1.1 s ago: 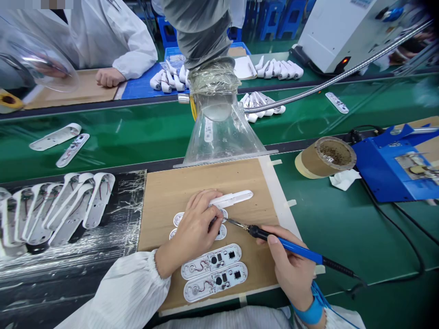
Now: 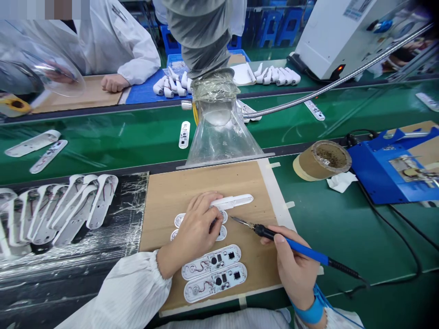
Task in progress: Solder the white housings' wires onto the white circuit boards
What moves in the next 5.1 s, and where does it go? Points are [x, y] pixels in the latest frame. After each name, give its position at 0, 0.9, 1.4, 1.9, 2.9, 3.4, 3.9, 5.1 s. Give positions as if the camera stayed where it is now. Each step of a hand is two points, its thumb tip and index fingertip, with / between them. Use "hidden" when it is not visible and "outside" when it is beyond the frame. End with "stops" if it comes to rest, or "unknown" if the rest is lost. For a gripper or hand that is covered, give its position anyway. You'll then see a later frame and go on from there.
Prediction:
blue soldering iron: [294, 244] hidden hidden [285, 241] [293, 241] [287, 238] [281, 235] [298, 241]
white housing with wires: [230, 201] [100, 142] outside stops
white housing with wires: [102, 201] [102, 201] [102, 201] [102, 201] [102, 201] [102, 209] [103, 207] [199, 188]
white oval circuit board: [201, 218] [136, 176] outside stops
white oval circuit board: [211, 262] [211, 262] [211, 262] [211, 262] [211, 251] stops
white oval circuit board: [215, 282] [215, 282] [215, 282] [215, 282] [211, 272] stops
left hand: [218, 215]/[221, 223] [134, 162]/[138, 158] [140, 159]/[142, 151] [170, 168]/[176, 162] [217, 287]/[226, 249] [102, 196]/[121, 189] [109, 188]/[118, 190] [185, 195]/[188, 199]

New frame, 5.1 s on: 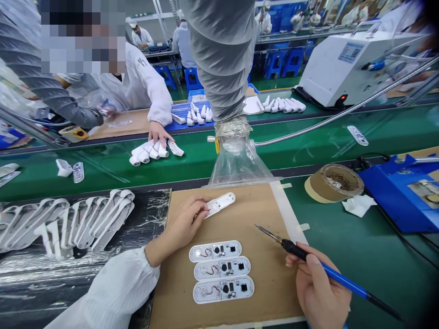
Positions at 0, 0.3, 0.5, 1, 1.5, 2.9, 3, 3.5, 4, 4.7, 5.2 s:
blue soldering iron: [317, 265] [320, 264] [322, 266] [317, 267] [306, 271] [303, 269] [303, 269] [306, 270] [302, 266] stops
white housing with wires: [217, 205] [215, 209] [222, 215] [239, 223] stops
left hand: [205, 210]/[206, 214] [212, 210]/[205, 218] [219, 214]/[212, 222] [232, 239]/[234, 248] stops
right hand: [308, 255]/[296, 248] [312, 256]/[301, 248] [315, 257]/[302, 248] [308, 258]/[297, 249] [288, 258]/[281, 254] [285, 255]/[279, 257] [285, 255]/[279, 257] [286, 256]/[279, 256] [285, 253]/[279, 254] stops

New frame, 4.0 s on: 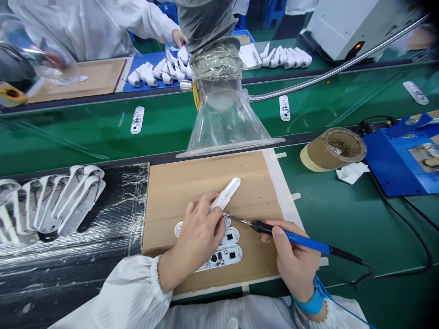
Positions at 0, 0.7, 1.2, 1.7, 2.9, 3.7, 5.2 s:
blue soldering iron: [289, 236] [288, 235] [288, 234] [296, 235] [294, 238] [277, 237] [278, 238]
left hand: [219, 214]/[222, 218] [219, 215]/[221, 220] [219, 214]/[221, 220] [218, 214]/[219, 220] [207, 219]/[215, 222] [205, 219]/[212, 223] [205, 219]/[210, 224]
right hand: [274, 225]/[266, 225] [271, 225]/[266, 224] [272, 223]/[266, 223] [279, 224]/[272, 222] [278, 225]/[270, 224] [261, 227]/[255, 225] [262, 228]/[256, 226]

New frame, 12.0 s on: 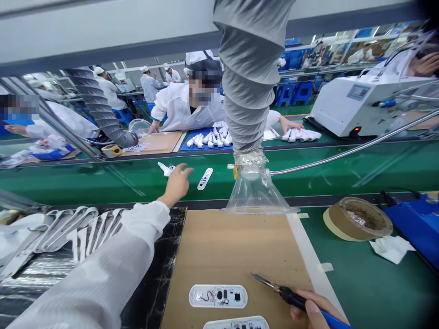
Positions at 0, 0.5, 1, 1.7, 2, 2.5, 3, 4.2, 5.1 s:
blue soldering iron: hidden hidden hidden [343, 315] [345, 316] [330, 307] [327, 307] [337, 311] [312, 270]
white housing with wires: hidden hidden hidden hidden hidden hidden [136, 233] [222, 234] [262, 255]
white oval circuit board: [218, 296] [218, 296] [218, 296] [218, 296] [233, 299] [240, 303] stops
white oval circuit board: [205, 178] [189, 176] [192, 178] [221, 265] [227, 276] [231, 281] stops
left hand: [184, 179]/[192, 171] [204, 175]/[203, 166] [195, 181]/[196, 178] [224, 293]/[230, 266] [237, 299]/[241, 272] [191, 248]/[199, 233] [154, 223]/[158, 227] [208, 238]/[218, 240] [249, 257]/[251, 265]

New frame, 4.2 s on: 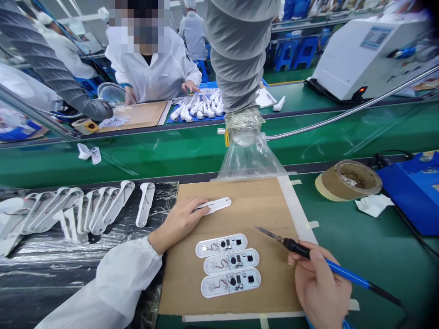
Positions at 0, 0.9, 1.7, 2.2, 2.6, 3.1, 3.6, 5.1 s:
blue soldering iron: [317, 259] [299, 229] [309, 229] [314, 233] [314, 239] [307, 242] [308, 247] [311, 262]
white housing with wires: [213, 206] [252, 220] [262, 227] [252, 217] [239, 217] [235, 215] [232, 215] [243, 217]
left hand: [200, 210]/[210, 211] [240, 223]/[242, 230] [248, 228]/[247, 237] [238, 224]/[236, 235] [227, 231]/[230, 238] [221, 230]/[228, 236] [220, 227]/[226, 233] [235, 235]/[240, 239]
right hand: [310, 247]/[299, 246] [276, 217]/[281, 200] [285, 214]/[291, 201] [299, 216]/[297, 201] [296, 227]/[293, 211] [290, 237]/[291, 217] [291, 238]/[292, 219] [291, 249]/[284, 247]

